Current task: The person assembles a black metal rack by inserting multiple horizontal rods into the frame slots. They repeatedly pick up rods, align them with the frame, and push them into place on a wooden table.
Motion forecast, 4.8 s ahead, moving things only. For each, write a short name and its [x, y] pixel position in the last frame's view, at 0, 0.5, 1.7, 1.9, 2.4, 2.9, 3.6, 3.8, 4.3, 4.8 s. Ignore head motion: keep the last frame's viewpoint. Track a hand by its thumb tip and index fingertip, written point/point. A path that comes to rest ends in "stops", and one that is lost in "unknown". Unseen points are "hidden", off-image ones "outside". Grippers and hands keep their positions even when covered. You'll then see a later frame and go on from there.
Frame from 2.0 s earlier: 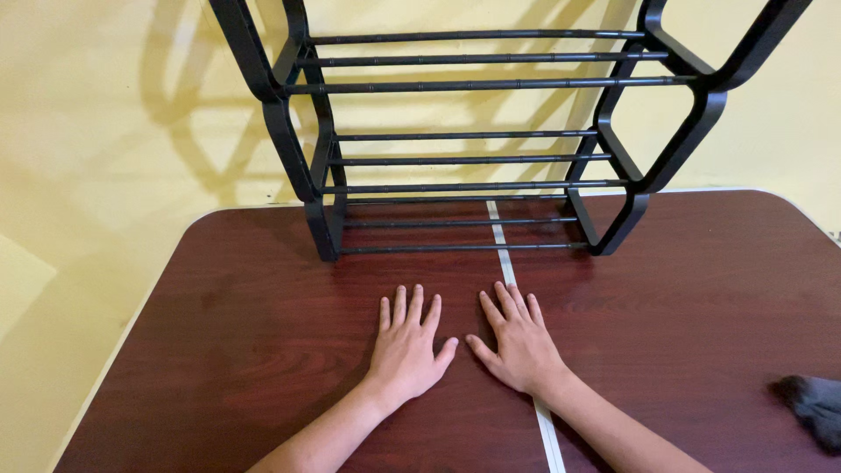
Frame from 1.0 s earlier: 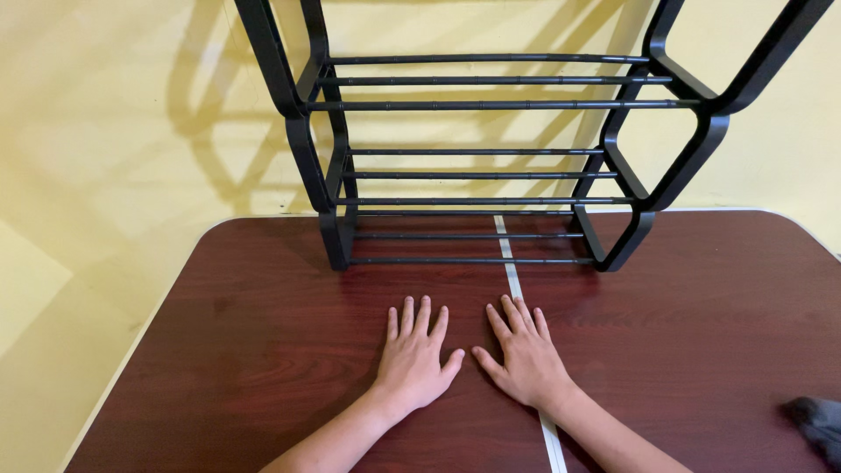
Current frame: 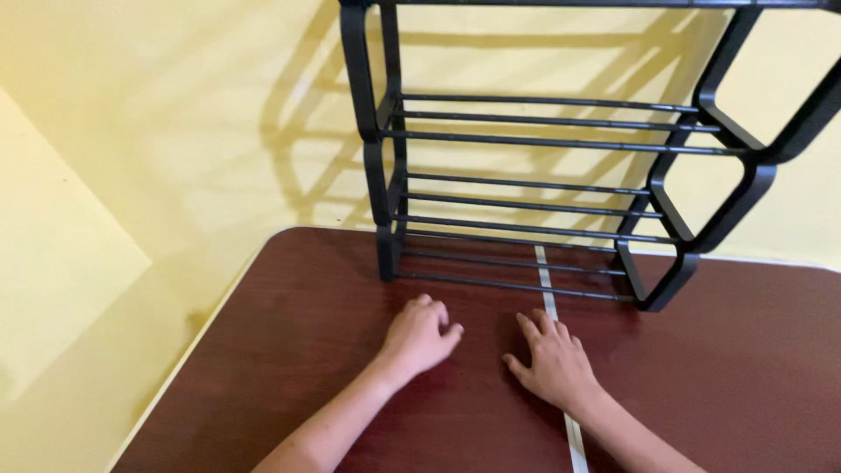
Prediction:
black metal shoe rack: [545, 160] [548, 153] [532, 173] [524, 177] [526, 174] [518, 174] [518, 184] [515, 182] [507, 176] [496, 172]
thin black rod: [515, 288] [516, 280] [503, 303] [497, 309] [496, 307] [490, 304] [487, 315] [482, 315] [485, 307] [487, 307]
thin black rod: [513, 263] [510, 258] [499, 278] [495, 283] [494, 280] [489, 277] [485, 288] [478, 289] [483, 281] [484, 281]
left hand: [458, 332]/[442, 329] [404, 256]/[380, 227] [379, 287]/[366, 265] [369, 290]/[358, 270] [371, 295]/[359, 276] [367, 298]/[355, 280] [370, 303]/[355, 291] [367, 303]/[356, 285] [374, 308]/[359, 277] [368, 311]/[360, 291]
right hand: [509, 358]/[525, 312] [505, 283]/[506, 268] [497, 319]/[496, 307] [491, 329]/[489, 316] [524, 348]/[528, 310] [597, 388]/[605, 353] [585, 382]/[581, 353] [568, 381]/[560, 355] [466, 364]/[457, 351] [387, 308]/[382, 296]

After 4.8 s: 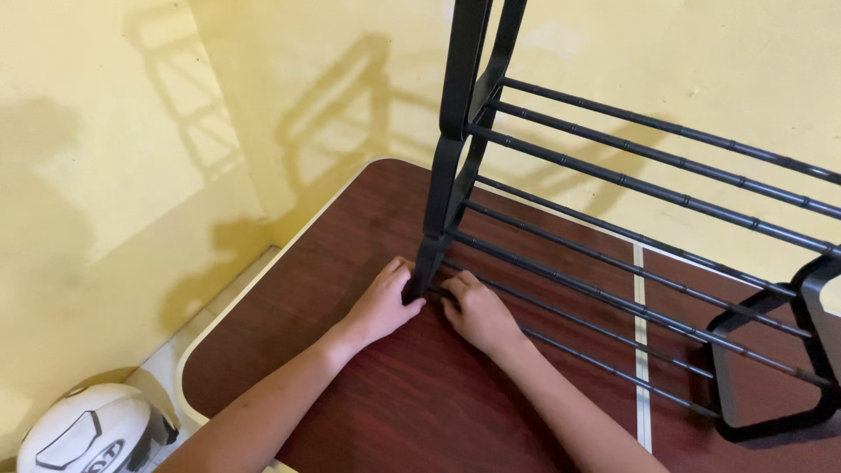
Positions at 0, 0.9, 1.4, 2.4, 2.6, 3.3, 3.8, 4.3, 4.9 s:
black metal shoe rack: [650, 210] [637, 217] stops

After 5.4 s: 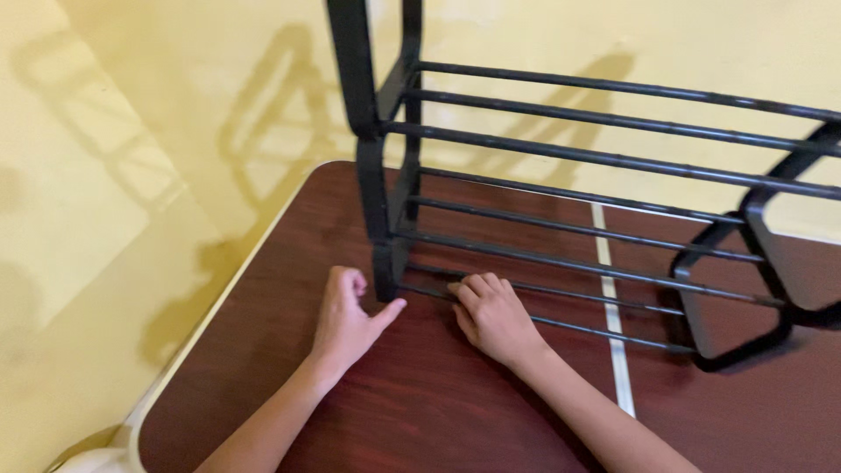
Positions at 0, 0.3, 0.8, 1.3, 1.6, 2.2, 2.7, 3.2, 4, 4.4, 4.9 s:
black metal shoe rack: [591, 177] [594, 169] [557, 179] [553, 192] [548, 189] [556, 177] [556, 174] [546, 174] [549, 171] stops
thin black rod: [539, 321] [542, 311] [524, 317] [514, 318] [508, 316] [511, 312] [507, 305] [498, 311] [509, 300] stops
thin black rod: [541, 290] [546, 280] [529, 284] [524, 289] [520, 286] [521, 281] [519, 279] [515, 279] [519, 276] stops
left hand: [398, 302]/[362, 284] [471, 359]/[461, 351] [655, 360]/[657, 336] [654, 339]/[670, 333] [652, 336]/[658, 336] [653, 334]/[663, 325] [656, 338]/[647, 332] [671, 334]/[655, 344] [657, 342]/[647, 338] [667, 349]/[650, 339] [665, 356]/[654, 339]
right hand: [457, 306]/[452, 287] [543, 347]/[541, 328] [690, 394]/[724, 408] [711, 362]/[719, 341] [705, 362]/[713, 347] [700, 357]/[720, 352] [695, 357]/[718, 351] [696, 356]/[718, 354] [687, 360]/[702, 345] [685, 362]/[703, 328] [683, 362]/[702, 328]

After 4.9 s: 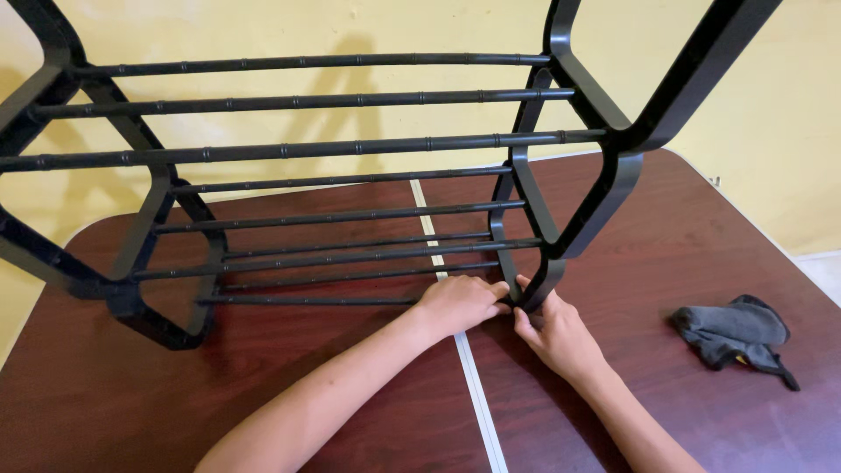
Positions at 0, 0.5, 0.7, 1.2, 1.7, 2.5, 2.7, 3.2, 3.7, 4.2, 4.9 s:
black metal shoe rack: [355, 163] [356, 163] [356, 163] [349, 160] [352, 159] [349, 139] [346, 134] [341, 112] [332, 104] [329, 104] [339, 104]
thin black rod: [357, 301] [358, 301] [358, 303] [348, 314] [357, 316] [362, 319] [365, 317] [365, 313] [362, 307] stops
thin black rod: [360, 276] [361, 276] [361, 278] [355, 279] [360, 286] [360, 290] [361, 290] stops
left hand: [506, 310]/[496, 296] [505, 307]/[496, 300] [509, 309]/[491, 304] [488, 307]/[466, 307] [473, 305]/[475, 293] [487, 312]/[476, 309] [486, 312]/[476, 309] [491, 310]/[483, 310] [506, 310]/[494, 311] [494, 298]/[487, 304] [500, 296]/[481, 303]
right hand: [516, 311]/[524, 275] [516, 312]/[524, 274] [516, 312]/[524, 275] [516, 313]/[523, 275] [520, 315]/[526, 282] [529, 311]/[538, 283] [532, 309]/[536, 285] [530, 294]/[534, 277] [566, 256]/[541, 277] stops

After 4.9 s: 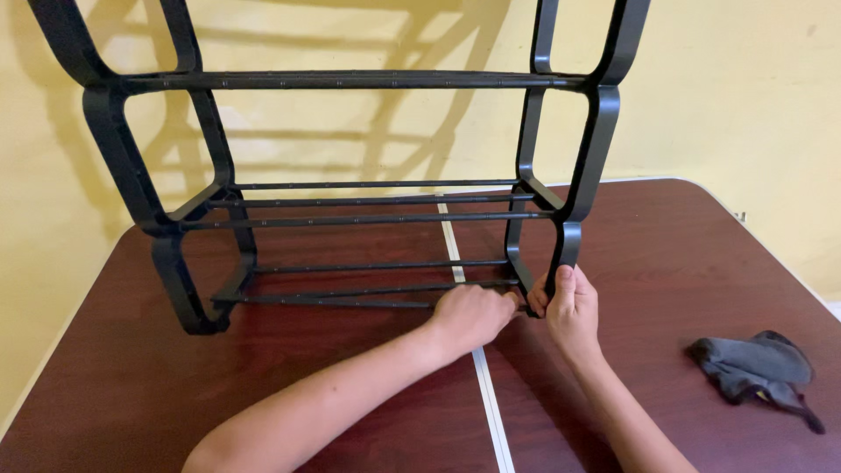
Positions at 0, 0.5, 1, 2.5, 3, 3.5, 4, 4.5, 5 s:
black metal shoe rack: [368, 125] [367, 122] [371, 123] [342, 163] [342, 163] [342, 163] [342, 163] [342, 163] [367, 164]
thin black rod: [373, 304] [370, 303] [384, 321] [175, 407] [125, 394] [114, 352] [128, 356] stops
thin black rod: [378, 290] [371, 292] [380, 291] [358, 292] [358, 292] [358, 292] [358, 292] [358, 292] [375, 291]
left hand: [507, 308]/[488, 315] [511, 316]/[490, 311] [508, 341]/[483, 334] outside outside [94, 440]/[83, 402] [93, 417]/[78, 397] [203, 346]/[156, 302] [219, 334]/[198, 323]
right hand: [568, 266]/[549, 288] [564, 266]/[547, 288] [566, 270]/[548, 284] [516, 384]/[532, 363] [194, 458]/[186, 421] [118, 422]/[82, 391] [121, 425]/[87, 387] [244, 374]/[225, 346] [287, 302]/[279, 289]

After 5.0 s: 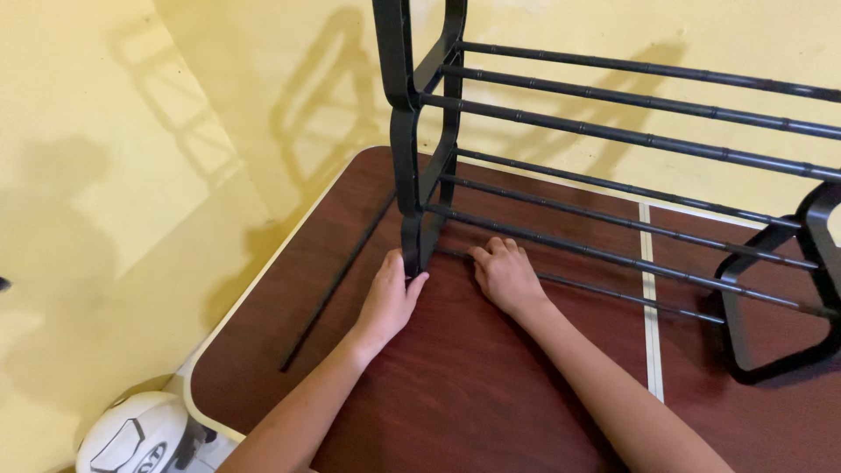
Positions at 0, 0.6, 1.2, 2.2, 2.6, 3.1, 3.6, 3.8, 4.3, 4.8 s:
black metal shoe rack: [618, 155] [606, 159] [625, 172] [611, 160] [620, 148] [638, 141] [630, 144] [642, 141] [636, 143] [638, 173]
thin black rod: [573, 285] [575, 293] [577, 287] [559, 300] [557, 295] [563, 296] [541, 309] [552, 305] [555, 324] [499, 337]
left hand: [424, 274]/[409, 258] [421, 271]/[406, 255] [535, 362]/[514, 351] [712, 343]/[709, 339] [733, 349]/[715, 343] [713, 337]/[727, 332] [734, 346]/[713, 346] [716, 339]/[709, 336] [726, 371]/[697, 366] [667, 400]/[646, 393]
right hand: [478, 265]/[473, 250] [480, 275]/[474, 255] [629, 402]/[630, 384] outside/[784, 388] outside/[787, 386] outside/[799, 379] outside/[800, 378] outside/[807, 379] outside/[805, 380] outside/[784, 367]

